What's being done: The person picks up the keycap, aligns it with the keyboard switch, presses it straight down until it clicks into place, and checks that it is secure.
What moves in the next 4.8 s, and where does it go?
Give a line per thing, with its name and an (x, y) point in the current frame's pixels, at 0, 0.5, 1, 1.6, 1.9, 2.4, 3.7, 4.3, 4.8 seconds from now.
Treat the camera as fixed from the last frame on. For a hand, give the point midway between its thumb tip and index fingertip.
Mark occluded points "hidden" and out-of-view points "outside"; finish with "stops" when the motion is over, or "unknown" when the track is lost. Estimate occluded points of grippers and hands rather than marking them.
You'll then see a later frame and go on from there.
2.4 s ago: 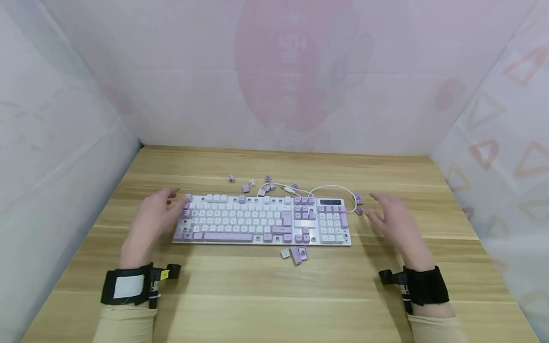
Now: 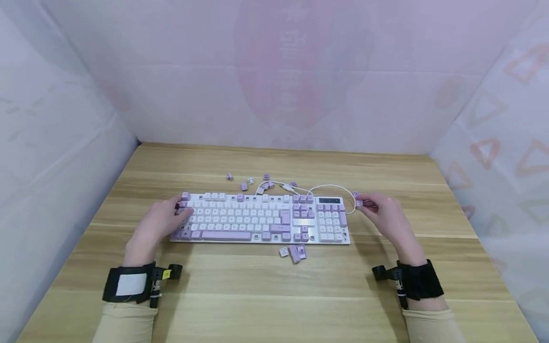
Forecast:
small purple keycap: (359, 203) (357, 203) (355, 205) (342, 207) (339, 207) (324, 209) (310, 207) stops
right hand: (350, 203) (347, 201) (345, 205) (335, 207) (330, 207) (314, 211) (302, 205) stops

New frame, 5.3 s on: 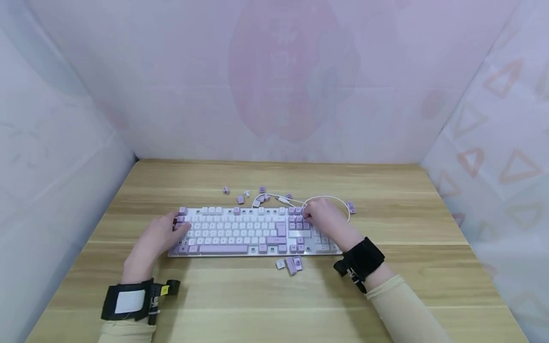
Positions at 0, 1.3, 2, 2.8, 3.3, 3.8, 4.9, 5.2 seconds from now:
right hand: (298, 220) (297, 218) (291, 222) (282, 267) (279, 268) (277, 268) (277, 265) (276, 258)

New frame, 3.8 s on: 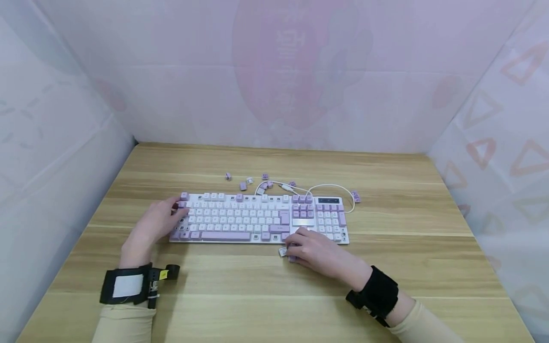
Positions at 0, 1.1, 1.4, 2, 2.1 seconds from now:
long purple keycap: (292, 255) (292, 254) (288, 246) (277, 231) (270, 230)
right hand: (280, 257) (280, 254) (279, 247) (270, 236) (264, 234)

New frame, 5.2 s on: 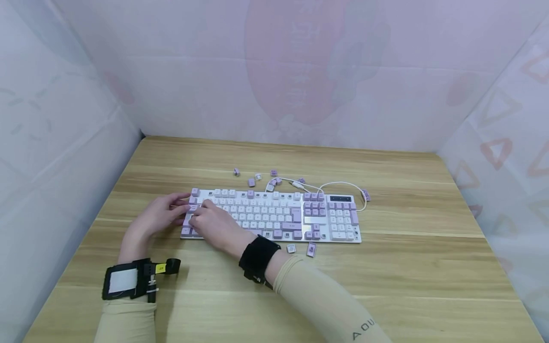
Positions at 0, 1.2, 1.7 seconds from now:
right hand: (187, 225) (191, 228) (200, 219)

